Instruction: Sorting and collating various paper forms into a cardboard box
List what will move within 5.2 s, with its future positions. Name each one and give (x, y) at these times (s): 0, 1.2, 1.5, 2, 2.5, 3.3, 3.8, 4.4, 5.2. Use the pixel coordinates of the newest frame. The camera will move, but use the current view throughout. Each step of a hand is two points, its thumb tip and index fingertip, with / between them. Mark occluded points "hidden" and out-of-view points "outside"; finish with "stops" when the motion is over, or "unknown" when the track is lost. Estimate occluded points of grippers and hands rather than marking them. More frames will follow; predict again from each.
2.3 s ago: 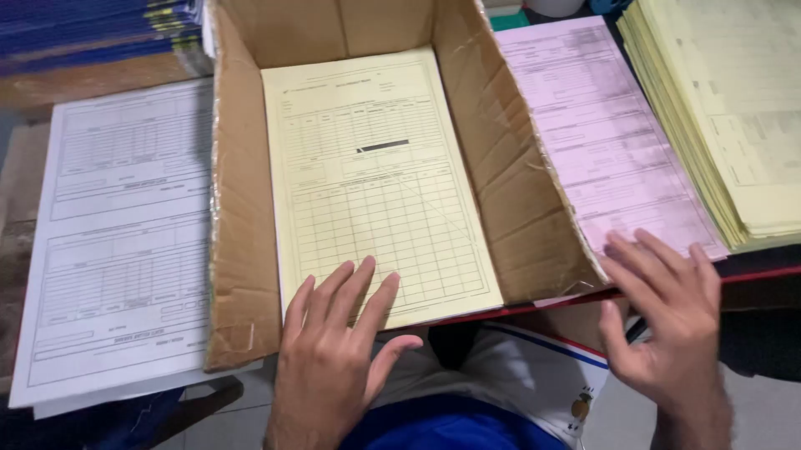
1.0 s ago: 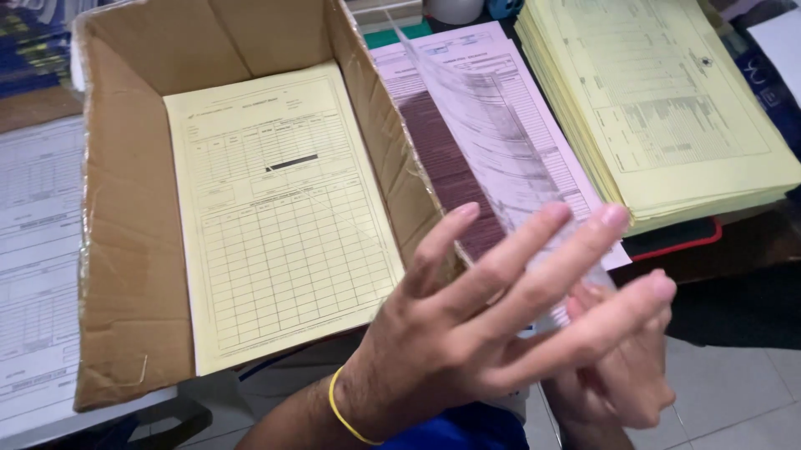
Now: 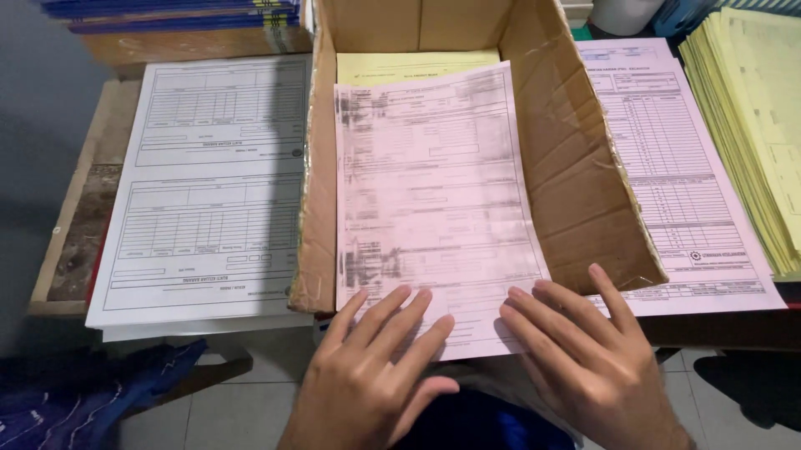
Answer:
smudged pink form: (436, 210) (397, 178) (397, 178) (397, 178) (397, 178) (397, 178) hidden hidden hidden
white form with two tables: (206, 188) (228, 192) (230, 166) (320, 211) (478, 181) (429, 195) (429, 171) stops
yellow form with flower logo: (773, 131) (773, 131) (773, 131) (773, 131) (773, 131) (773, 131) (773, 131) (773, 131) outside
left hand: (459, 380)/(448, 323) (215, 262)/(187, 232) (226, 316)/(95, 300) (537, 397)/(536, 373) (448, 399)/(472, 381) (465, 328)/(460, 269) (444, 291)/(433, 256) (480, 297)/(481, 263) (762, 317)/(799, 290)
right hand: (506, 333)/(504, 316) (474, 287)/(469, 262) (449, 275)/(451, 230) (535, 254)/(534, 244) (495, 17)/(485, 30) (497, 178)/(467, 101) (512, 314)/(501, 207) (728, 219)/(727, 157) outside

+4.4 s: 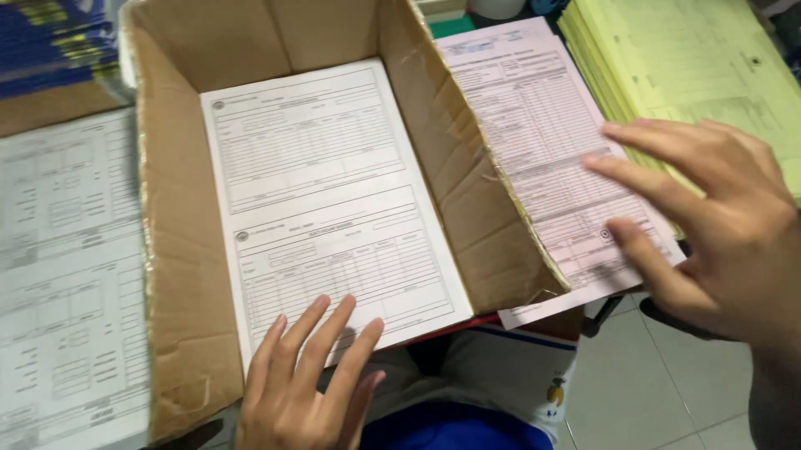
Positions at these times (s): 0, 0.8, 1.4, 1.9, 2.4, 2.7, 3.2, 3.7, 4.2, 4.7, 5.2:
yellow form with flower logo: (695, 75) (778, 136) (678, 176) (608, 195) (400, 219) (321, 221) (318, 209) (332, 214) stops
pink checklist form: (551, 169) (551, 169) (551, 169) (551, 169) (551, 169) (551, 169) (551, 169) (551, 169) (570, 177) (542, 214) (365, 232)
left hand: (380, 367)/(379, 323) (662, 311)/(687, 282) (702, 277)/(699, 270) (641, 357)/(637, 331) (303, 445)/(292, 376) outside (373, 375)/(342, 344) (390, 362)/(363, 325) (433, 352)/(412, 309) (487, 365)/(467, 335) outside/(368, 434)
right hand: (609, 224)/(593, 163) (760, 269)/(752, 262) (744, 303)/(703, 293) (683, 331)/(688, 311) (561, 385)/(528, 352) (433, 371)/(407, 360) (393, 366)/(384, 350) (628, 308)/(606, 290) (619, 307)/(583, 288) (646, 344)/(651, 312) (413, 443)/(392, 411)

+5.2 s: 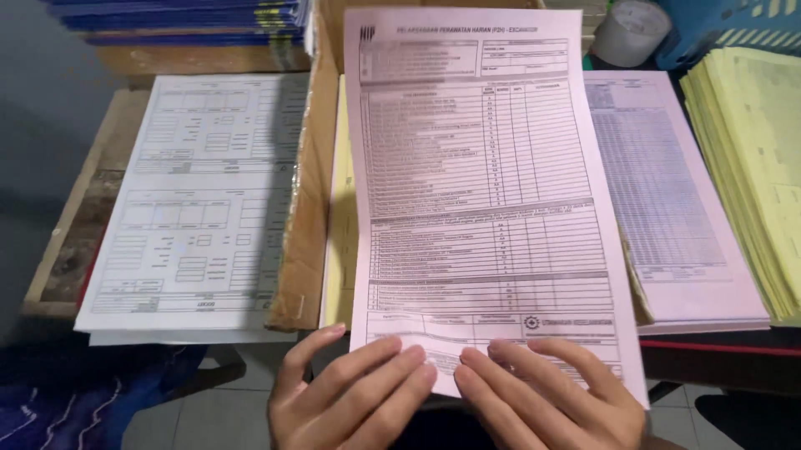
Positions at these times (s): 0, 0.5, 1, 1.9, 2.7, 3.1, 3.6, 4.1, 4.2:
pink checklist form: (482, 206) (417, 209) (413, 198) (384, 198) (384, 198) (384, 198) (384, 198) hidden hidden
white docket form: (200, 202) (200, 202) (200, 202) (195, 207) (451, 346) (444, 271) (426, 237) (424, 196) (421, 195)
left hand: (416, 392)/(436, 376) (378, 354)/(389, 322) (328, 379)/(339, 369) (147, 314)/(118, 276) outside/(429, 422) (465, 388)/(443, 293) (446, 396)/(442, 296) (433, 330)/(442, 277) (433, 328)/(443, 278)
right hand: (474, 397)/(457, 367) (454, 355)/(448, 319) (446, 331)/(441, 299) (470, 310)/(461, 274) (476, 245)/(457, 246) (390, 156)/(356, 98) (495, 389)/(433, 274) (505, 327)/(487, 237) (525, 315)/(519, 220)

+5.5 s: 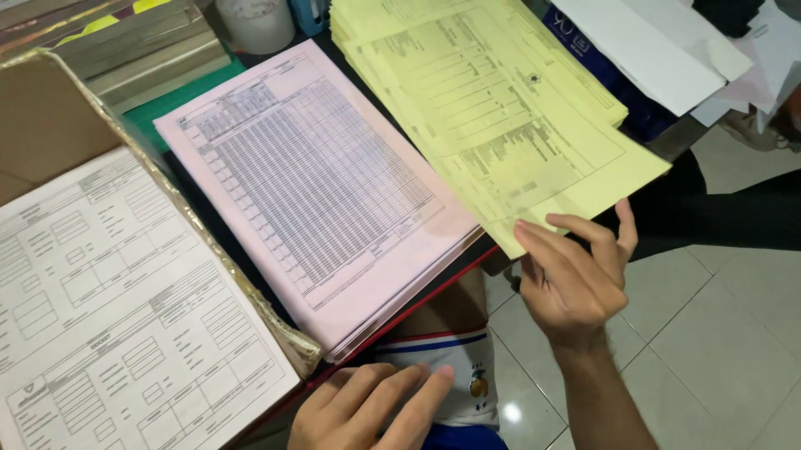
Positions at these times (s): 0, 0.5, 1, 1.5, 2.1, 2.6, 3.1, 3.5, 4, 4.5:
yellow form with flower logo: (494, 119) (481, 183) (298, 319) (97, 381) (133, 362) (120, 320) stops
pink form with blue grid: (313, 194) (313, 194) (313, 194) (313, 194) (313, 194) (313, 194) (313, 194) (329, 201) (384, 197) (211, 342)
left hand: (426, 384)/(451, 363) (459, 295)/(471, 285) outside outside outside outside outside outside/(175, 442) outside/(168, 449) outside
right hand: (535, 235)/(512, 233) (501, 309)/(497, 304) (491, 368)/(474, 335) (341, 443)/(336, 449) outside (322, 419)/(315, 417) (373, 329)/(362, 320) (406, 304)/(385, 319) (427, 240)/(440, 234) outside

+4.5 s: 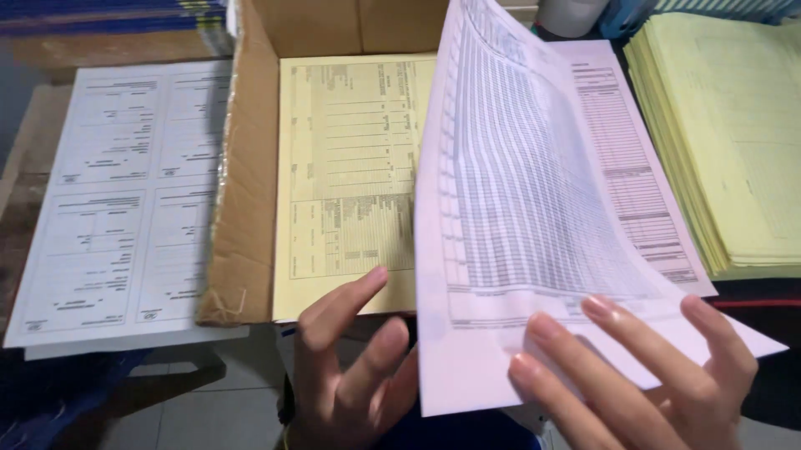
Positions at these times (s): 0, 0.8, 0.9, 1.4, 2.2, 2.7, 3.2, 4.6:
pink form with blue grid: (526, 225) (369, 193) (368, 184) (364, 178) (372, 178) stops
white four-panel form: (125, 200) (125, 200) (125, 200) (125, 200) (125, 200) (125, 200) (129, 225) (414, 271)
open cardboard box: (363, 150) (363, 150) (363, 150) (363, 150) (361, 153) (383, 151) stops
left hand: (409, 350)/(391, 331) (291, 327)/(313, 316) (279, 327)/(307, 297) (304, 316)/(308, 300) (289, 314)/(210, 286) (166, 308)/(94, 260) (61, 345)/(13, 333) (403, 429)/(402, 342)
right hand: (521, 370)/(518, 354) (388, 340)/(386, 318) (394, 347)/(387, 300) (395, 307)/(388, 277) (444, 304)/(480, 248) (516, 299)/(556, 269) unknown

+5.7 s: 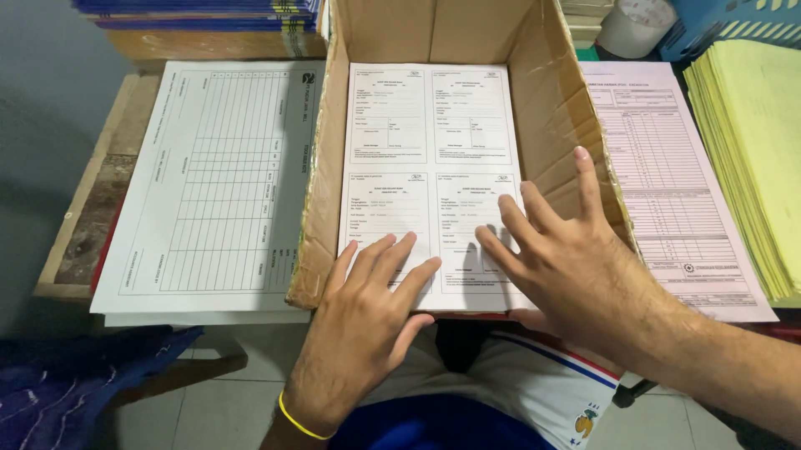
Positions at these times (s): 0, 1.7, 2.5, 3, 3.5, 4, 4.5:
yellow lined form: (766, 150) (766, 150) outside (786, 264) (540, 208) (435, 203) (457, 179)
left hand: (427, 317)/(435, 259) (409, 386)/(372, 406) (771, 345)/outside (788, 370)/(763, 337) (421, 348)/(411, 301) (470, 353)/(466, 317) (479, 324)/(471, 292)
right hand: (510, 320)/(480, 227) (786, 286)/outside (784, 388)/(781, 401) outside/(800, 370) (663, 382)/(642, 366) (519, 334)/(513, 321) (641, 326)/(641, 307)

